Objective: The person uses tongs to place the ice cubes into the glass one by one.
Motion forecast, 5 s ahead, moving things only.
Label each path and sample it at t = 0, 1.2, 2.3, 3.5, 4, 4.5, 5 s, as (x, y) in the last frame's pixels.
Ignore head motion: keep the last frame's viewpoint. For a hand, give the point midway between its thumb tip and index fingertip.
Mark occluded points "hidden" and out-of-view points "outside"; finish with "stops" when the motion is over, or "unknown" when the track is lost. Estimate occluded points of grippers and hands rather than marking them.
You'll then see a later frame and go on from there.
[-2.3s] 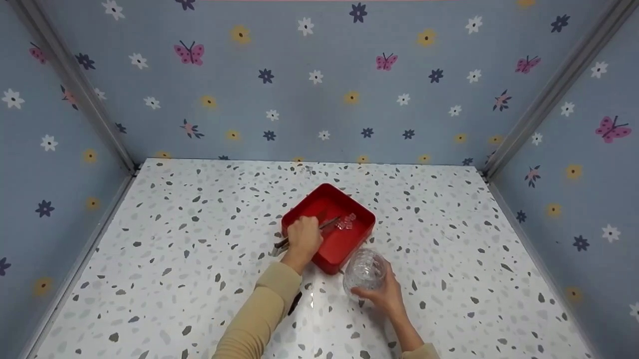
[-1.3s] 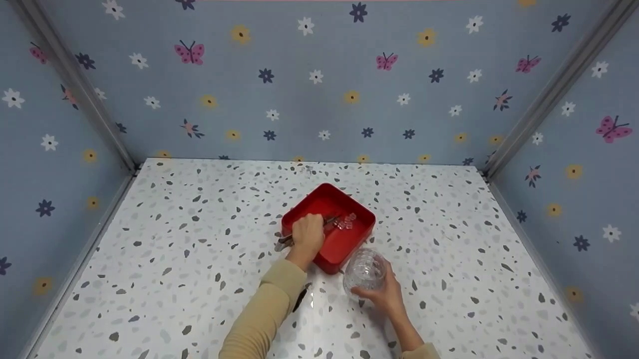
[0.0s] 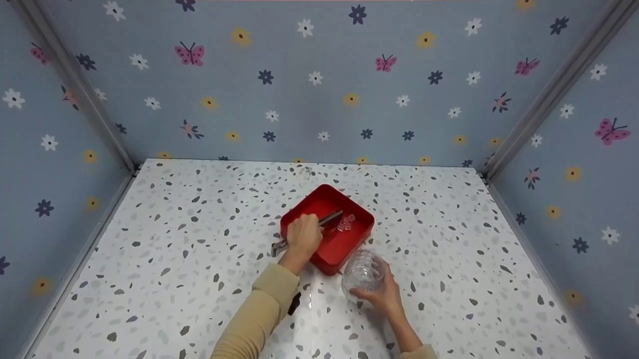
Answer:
metal tongs: (308, 231) (311, 242) (320, 262) (321, 252) (312, 241) (309, 234) (309, 235)
left hand: (309, 222) (317, 234) (328, 258) (326, 246) (317, 230) (313, 223) (312, 228)

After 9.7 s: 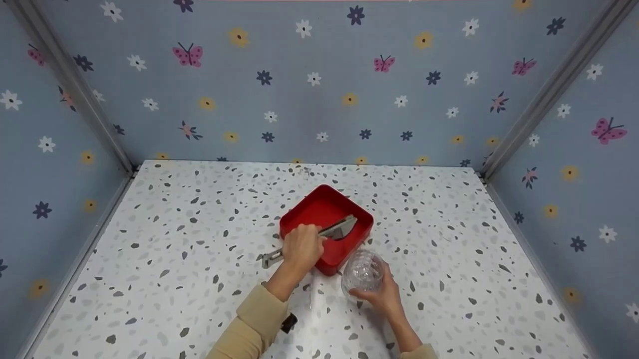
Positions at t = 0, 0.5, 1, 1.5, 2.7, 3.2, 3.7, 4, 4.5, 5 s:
metal tongs: (310, 240) (313, 250) (317, 259) (321, 264) (321, 261) (313, 247) (309, 243) (309, 241) (314, 241) (317, 239)
left hand: (314, 232) (318, 242) (324, 251) (329, 256) (330, 251) (318, 238) (314, 232) (313, 235) (318, 235) (321, 234)

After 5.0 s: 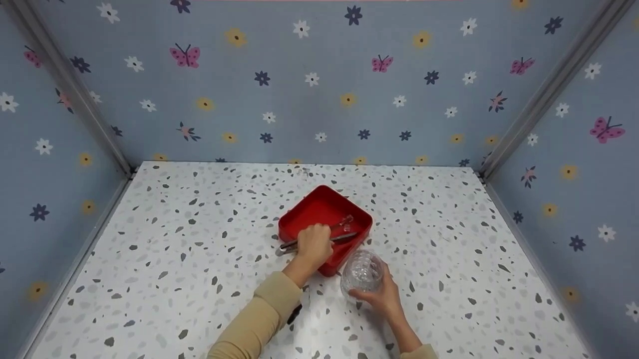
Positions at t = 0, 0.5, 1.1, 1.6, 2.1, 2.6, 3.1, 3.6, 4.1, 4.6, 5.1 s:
metal tongs: (316, 239) (318, 237) (317, 235) (317, 235) (315, 236) (314, 236) (312, 235) (308, 236) (307, 243) (309, 249) (313, 257)
left hand: (320, 235) (322, 233) (321, 232) (320, 232) (320, 231) (319, 230) (314, 231) (308, 231) (311, 236) (314, 240) (317, 251)

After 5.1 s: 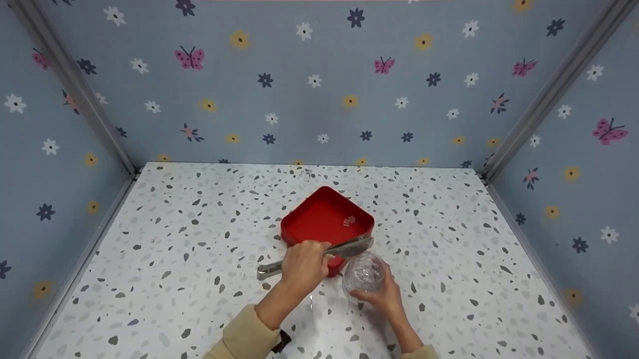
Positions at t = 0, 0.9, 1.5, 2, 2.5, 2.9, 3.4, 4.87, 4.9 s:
metal tongs: (316, 257) (319, 263) (319, 260) (316, 254) (313, 250) (311, 244) (313, 240) (321, 232) (321, 232)
left hand: (319, 251) (326, 255) (325, 251) (319, 245) (316, 238) (315, 234) (316, 234) (323, 227) (323, 226)

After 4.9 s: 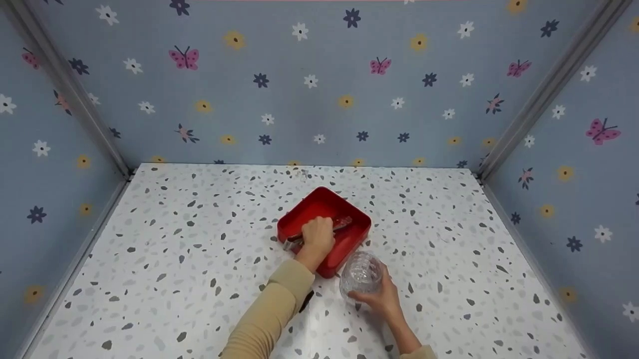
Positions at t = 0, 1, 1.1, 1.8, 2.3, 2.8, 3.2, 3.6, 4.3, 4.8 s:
metal tongs: (318, 233) (318, 231) (318, 232) (317, 232) (315, 231) (311, 231) (311, 234) (310, 237) (311, 246) (315, 256)
left hand: (320, 227) (322, 221) (322, 221) (321, 221) (319, 221) (314, 225) (313, 230) (312, 232) (312, 243) (320, 252)

